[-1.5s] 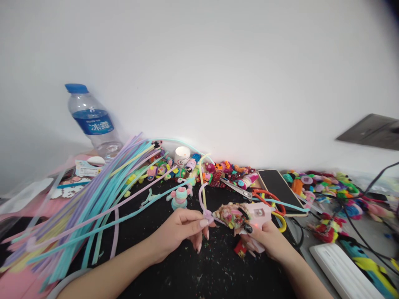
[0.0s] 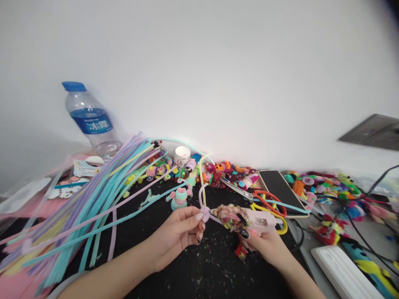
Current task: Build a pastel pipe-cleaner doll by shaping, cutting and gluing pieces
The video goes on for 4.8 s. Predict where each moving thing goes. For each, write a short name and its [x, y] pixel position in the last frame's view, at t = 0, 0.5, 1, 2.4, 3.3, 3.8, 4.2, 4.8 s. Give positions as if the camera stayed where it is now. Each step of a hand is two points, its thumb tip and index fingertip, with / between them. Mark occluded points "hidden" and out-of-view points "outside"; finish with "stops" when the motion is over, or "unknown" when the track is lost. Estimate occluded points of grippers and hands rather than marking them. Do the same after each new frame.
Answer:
pink hot glue gun: [247, 221] [245, 227] [243, 231] [245, 226] [225, 216] [220, 218] stops
right hand: [239, 229]/[239, 236] [235, 237]/[240, 239] [238, 241]/[244, 245] [237, 234]/[237, 232] [240, 229]/[227, 208] [232, 199]/[225, 195] [200, 164]/[198, 165] [199, 160]/[199, 159]

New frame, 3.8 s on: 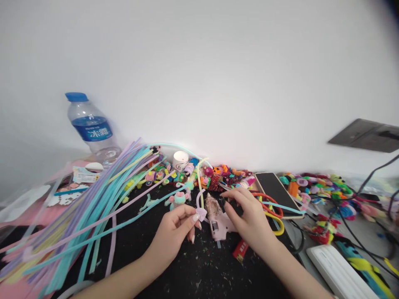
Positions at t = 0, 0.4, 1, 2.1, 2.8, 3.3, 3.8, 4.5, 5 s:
small lilac pipe-cleaner doll piece: [201, 214] [202, 216] [202, 217] [208, 226] stops
pale yellow pipe cleaner: [199, 176] [197, 184] [197, 173] [247, 251] [221, 222] [219, 221] [218, 221] [214, 222] [214, 220]
left hand: [202, 214]/[201, 223] [201, 217]/[201, 226] [200, 217]/[201, 223] [202, 225]/[205, 230] [203, 225]/[206, 232] [204, 226]/[205, 232] [204, 228]/[205, 234] [205, 228]/[206, 236] [204, 225]/[206, 230]
right hand: [229, 201]/[222, 197] [197, 168]/[196, 170] [197, 164]/[197, 163] [241, 219]/[242, 234] [230, 228]/[226, 239] [232, 230]/[222, 228] [231, 230]/[221, 228] [232, 229]/[218, 222] [232, 229]/[218, 222]

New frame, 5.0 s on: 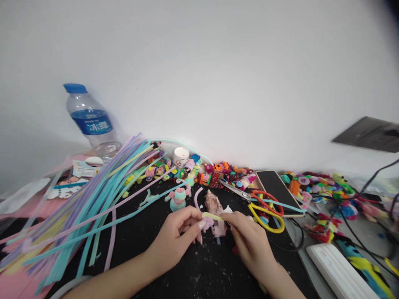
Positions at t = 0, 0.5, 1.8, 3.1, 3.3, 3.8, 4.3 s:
small lilac pipe-cleaner doll piece: [208, 223] [206, 221] [205, 220] [204, 216] [204, 215] [205, 217] [208, 224]
pale yellow pipe cleaner: [214, 217] [215, 215] [213, 216] [211, 216] [211, 216] [211, 223] [213, 229]
left hand: [205, 222]/[206, 227] [203, 218]/[204, 220] [203, 218]/[207, 212] [202, 214]/[204, 214] [202, 214]/[204, 214] [202, 215]/[204, 215] [207, 222]/[207, 225]
right hand: [233, 226]/[219, 218] [230, 225]/[219, 218] [231, 227]/[217, 221] [224, 230]/[216, 230] [222, 231]/[215, 230] [215, 230]/[213, 233] [209, 234]/[218, 240]

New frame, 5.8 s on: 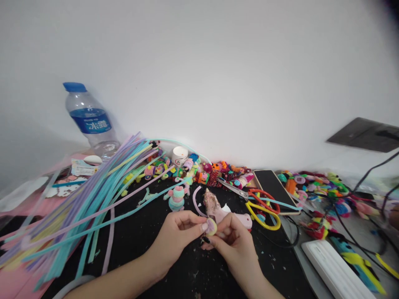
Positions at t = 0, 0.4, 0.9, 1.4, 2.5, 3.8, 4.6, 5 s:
small lilac pipe-cleaner doll piece: [210, 227] [206, 219] [209, 225] [209, 224] [208, 223] [211, 232] [211, 230] [210, 228]
pale yellow pipe cleaner: [213, 230] [208, 228] [208, 236] [207, 236] [207, 236] [200, 243] [200, 258] [197, 255]
left hand: [209, 224]/[209, 226] [204, 217]/[205, 218] [208, 224]/[207, 223] [208, 223]/[207, 223] [207, 222]/[206, 223] [211, 231]/[207, 231] [210, 229]/[206, 229] [209, 227]/[205, 228]
right hand: [207, 235]/[220, 234] [214, 228]/[218, 216] [216, 231]/[210, 225] [216, 231]/[213, 225] [215, 230]/[213, 222] [211, 239]/[210, 225] [212, 235]/[208, 225] [211, 233]/[207, 223]

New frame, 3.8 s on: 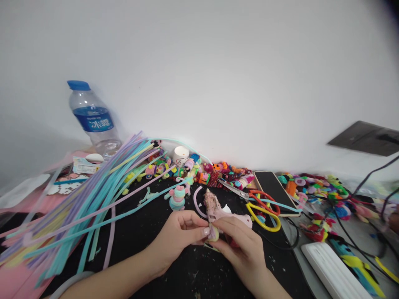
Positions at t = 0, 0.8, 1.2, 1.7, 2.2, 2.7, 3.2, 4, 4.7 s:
small lilac pipe-cleaner doll piece: [212, 233] [212, 230] [211, 228] [214, 223] [213, 223] [212, 225] [212, 224] [211, 219] [212, 222]
pale yellow pipe cleaner: [201, 243] [201, 258] [198, 255] [197, 253] stops
left hand: [212, 231]/[208, 231] [211, 229]/[207, 229] [210, 228]/[206, 228] [209, 229]/[211, 222] [207, 228]/[212, 224] [207, 228]/[212, 226] [204, 226]/[213, 228] [202, 222]/[211, 220] [204, 224]/[210, 220]
right hand: [212, 240]/[211, 225] [213, 235]/[209, 225] [212, 233]/[208, 223] [216, 227]/[212, 218] [216, 228]/[211, 220] [215, 230]/[210, 222] [214, 230]/[209, 221] [217, 227]/[210, 213] [217, 222]/[215, 218]

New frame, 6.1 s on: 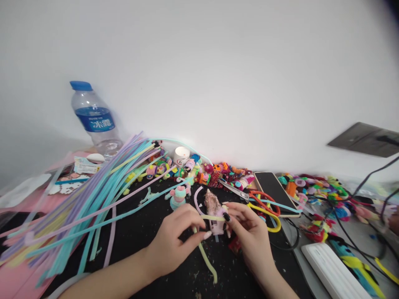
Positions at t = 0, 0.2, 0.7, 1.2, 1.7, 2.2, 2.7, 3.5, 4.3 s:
pink hot glue gun: [216, 213] [216, 213] [216, 213] [216, 213] [216, 213] [216, 213] [222, 217] [247, 216] [246, 215]
small lilac pipe-cleaner doll piece: [222, 213] [219, 216] [208, 227] [211, 244] [216, 267] [207, 222] [203, 212] [205, 214] [205, 217]
pale yellow pipe cleaner: [201, 248] [203, 253] [198, 243] [216, 237] [233, 231] [225, 198] [221, 191] [224, 192] [225, 193]
left hand: [206, 231]/[207, 232] [210, 237]/[216, 238] [209, 225]/[211, 232] unknown
right hand: [226, 215]/[225, 207] [223, 219]/[222, 211] [214, 230]/[218, 232] [235, 217]/[229, 227] [240, 229]/[224, 232] [240, 212]/[237, 198] [236, 227]/[225, 210] [242, 222]/[237, 217] [242, 222]/[234, 216]

